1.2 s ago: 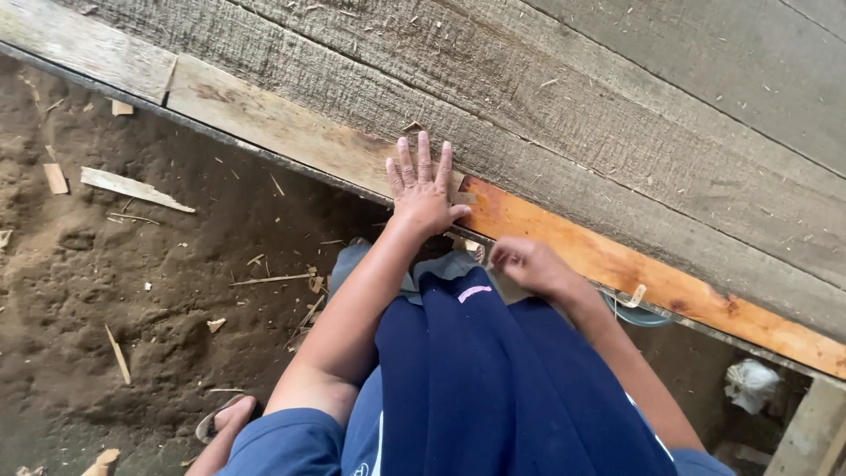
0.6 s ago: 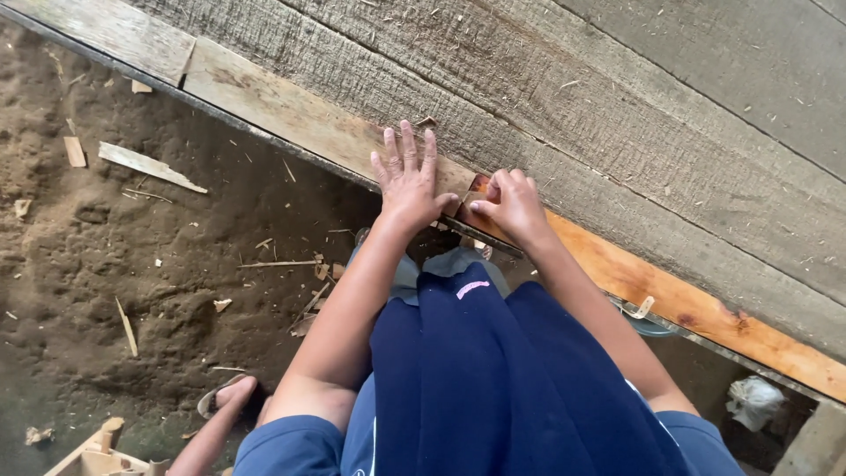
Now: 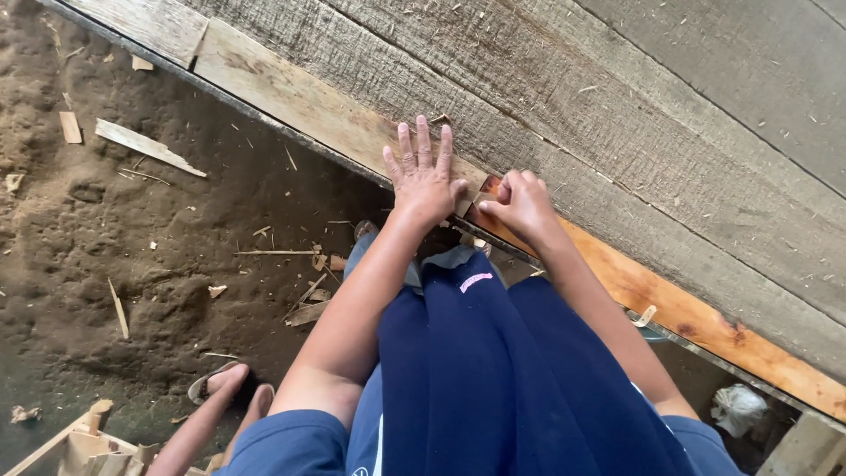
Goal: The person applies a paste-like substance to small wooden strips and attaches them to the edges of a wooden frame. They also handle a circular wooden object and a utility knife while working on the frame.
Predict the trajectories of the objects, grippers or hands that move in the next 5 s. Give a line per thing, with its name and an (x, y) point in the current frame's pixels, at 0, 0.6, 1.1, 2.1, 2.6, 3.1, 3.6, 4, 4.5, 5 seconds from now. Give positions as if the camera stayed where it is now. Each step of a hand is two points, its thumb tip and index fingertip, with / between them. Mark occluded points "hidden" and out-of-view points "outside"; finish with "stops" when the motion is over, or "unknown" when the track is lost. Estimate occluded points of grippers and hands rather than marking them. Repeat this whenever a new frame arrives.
small thin wood sliver: hidden hidden hidden (490, 265) (431, 227) (385, 213) (296, 207) (222, 141) outside hidden
left hand: (466, 184)/(447, 129) (426, 202)/(430, 197) (427, 220)/(427, 228) (481, 277)/(482, 276) (412, 247)/(431, 239) (380, 232)/(390, 226) (294, 225)/(304, 212) (222, 160)/(231, 146) outside outside
right hand: (483, 213)/(503, 202) (502, 249)/(508, 237) (500, 250)/(505, 244) (501, 250)/(507, 241) (469, 198)/(489, 198) (461, 198)/(482, 199) (296, 121)/(293, 101) outside outside outside

